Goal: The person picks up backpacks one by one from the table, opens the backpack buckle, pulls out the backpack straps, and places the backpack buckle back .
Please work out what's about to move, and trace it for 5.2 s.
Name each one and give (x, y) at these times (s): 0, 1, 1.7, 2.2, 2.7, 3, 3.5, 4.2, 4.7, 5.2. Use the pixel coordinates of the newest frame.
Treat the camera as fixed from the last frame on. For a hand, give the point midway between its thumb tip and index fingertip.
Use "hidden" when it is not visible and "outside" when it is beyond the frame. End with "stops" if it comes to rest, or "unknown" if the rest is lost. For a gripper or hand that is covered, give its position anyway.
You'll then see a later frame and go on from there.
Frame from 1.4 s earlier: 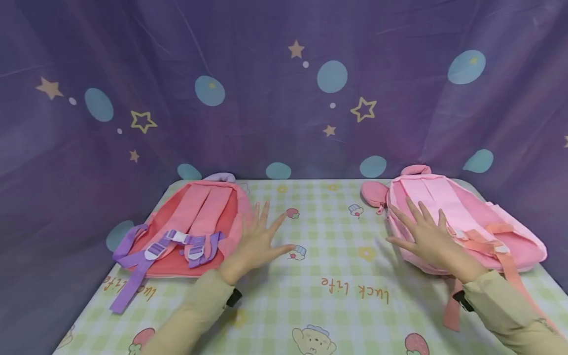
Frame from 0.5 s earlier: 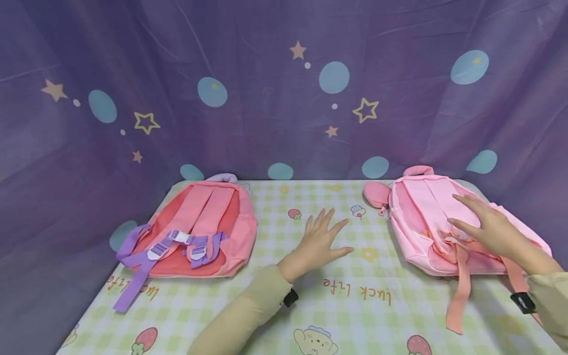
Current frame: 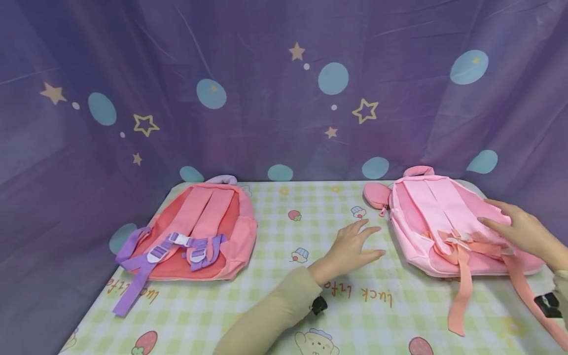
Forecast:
light pink backpack with peach straps: (458, 225) (456, 224) (455, 224) (452, 226) (441, 227) (432, 228) (417, 229) (393, 230) (377, 229) (361, 229)
white buckle of peach chest strap: (461, 237) (461, 237) (459, 235) (455, 237) (443, 239) (434, 240) (418, 241) (394, 241) (374, 241) (356, 240)
left hand: (376, 239) (413, 252) (414, 253) (409, 254) (398, 256) (391, 258) (376, 258) (351, 258) (332, 257) (314, 254)
right hand: (476, 210) (496, 222) unknown

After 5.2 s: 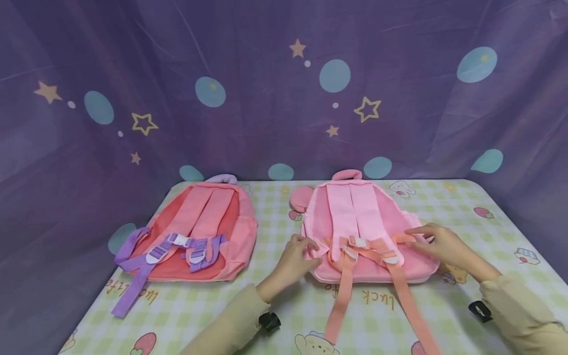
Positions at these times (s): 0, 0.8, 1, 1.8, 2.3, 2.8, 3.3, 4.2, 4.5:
light pink backpack with peach straps: (362, 231) (340, 229) (333, 229) (324, 228) stops
white buckle of peach chest strap: (357, 242) (333, 240) (326, 239) (317, 239) stops
left hand: (314, 255) (290, 253) (282, 252) (273, 248) (292, 237) (306, 234) stops
right hand: (401, 239) (379, 239) (372, 240) (364, 239) (349, 235) (332, 235) (320, 239) stops

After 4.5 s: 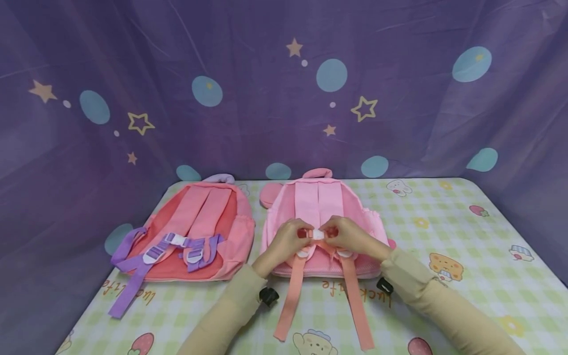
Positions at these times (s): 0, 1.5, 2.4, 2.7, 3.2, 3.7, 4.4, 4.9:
white buckle of peach chest strap: (316, 235) (318, 231) (308, 227) (305, 226) (298, 221) (294, 217) (295, 218) (299, 220)
left hand: (307, 233) (309, 231) (302, 227) (299, 225) (294, 220) (290, 218) (291, 219) (294, 222)
right hand: (316, 236) (315, 233) (327, 231) (329, 232) (331, 236) (331, 240) (334, 233) (323, 225)

